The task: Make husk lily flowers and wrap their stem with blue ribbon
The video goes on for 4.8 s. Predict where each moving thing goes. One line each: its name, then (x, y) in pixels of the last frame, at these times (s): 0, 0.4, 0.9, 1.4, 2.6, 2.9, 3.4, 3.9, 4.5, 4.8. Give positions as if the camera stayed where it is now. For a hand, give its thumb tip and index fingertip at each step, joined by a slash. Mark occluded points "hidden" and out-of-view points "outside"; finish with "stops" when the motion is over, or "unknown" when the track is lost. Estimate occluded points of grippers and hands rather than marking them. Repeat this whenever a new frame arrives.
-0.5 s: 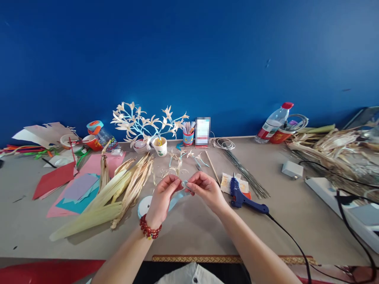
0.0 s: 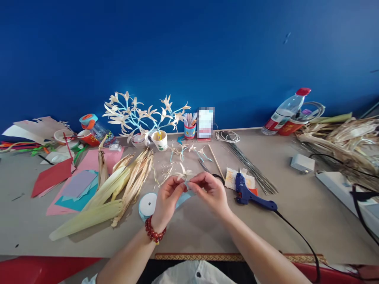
corn husk lily flower: (184, 174) (186, 176) (186, 176) (187, 177) (188, 177) (187, 177) (189, 179) (190, 180) (188, 181) (186, 180)
left hand: (185, 184)/(185, 184) (185, 184)/(185, 187) (186, 185)/(185, 189) (187, 185)/(186, 189) (189, 187)/(187, 190) (187, 186)/(186, 190) (189, 189)/(189, 191) (188, 189)/(189, 190) (186, 187)/(187, 192) (185, 186)/(184, 189)

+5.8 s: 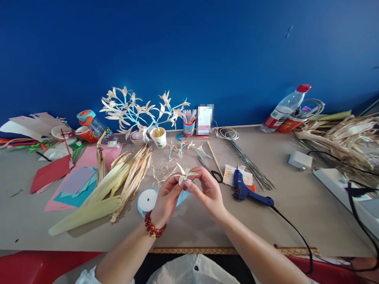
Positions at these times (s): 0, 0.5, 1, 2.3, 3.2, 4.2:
left hand: (184, 182)/(183, 184) (186, 185)/(185, 187) (185, 187)/(183, 191) (188, 189)/(186, 187) (187, 186)/(187, 187) (186, 185)/(190, 185)
right hand: (187, 182)/(190, 183) (188, 183)/(190, 183) (187, 187)/(188, 190) (190, 184)/(194, 184) stops

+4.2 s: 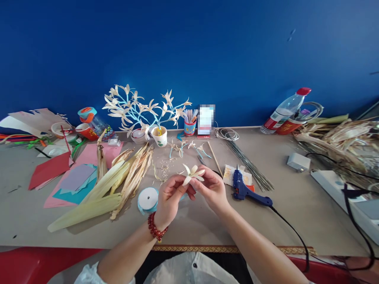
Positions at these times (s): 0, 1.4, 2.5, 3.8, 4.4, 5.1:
corn husk lily flower: (192, 175) (192, 175) (186, 178) (182, 178) (183, 177) (184, 175)
left hand: (188, 183)/(192, 183) (189, 183)/(190, 182) (186, 182)/(184, 180) (184, 182)/(181, 178) (183, 183)/(181, 177) (170, 172)/(172, 182)

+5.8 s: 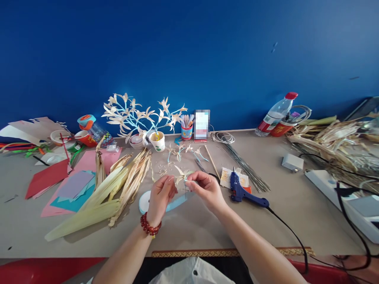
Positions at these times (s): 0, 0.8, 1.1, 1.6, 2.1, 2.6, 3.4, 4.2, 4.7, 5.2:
left hand: (174, 178)/(173, 189) (181, 184)/(179, 184) (182, 183)/(180, 183) (181, 185)/(178, 179) (176, 183)/(177, 182) (166, 172)/(163, 186) (176, 179)/(177, 176) (178, 182)/(178, 180) (180, 182)/(181, 185) (179, 182)/(177, 184)

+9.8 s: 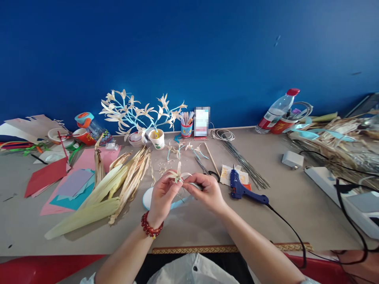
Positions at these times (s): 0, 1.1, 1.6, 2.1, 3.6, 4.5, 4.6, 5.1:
right hand: (183, 184)/(183, 187) (185, 188)/(187, 193) (183, 186)/(185, 192) (183, 186)/(186, 191) (183, 187)/(182, 189) (183, 185)/(183, 188) (183, 185)/(183, 188) (183, 187)/(185, 192)

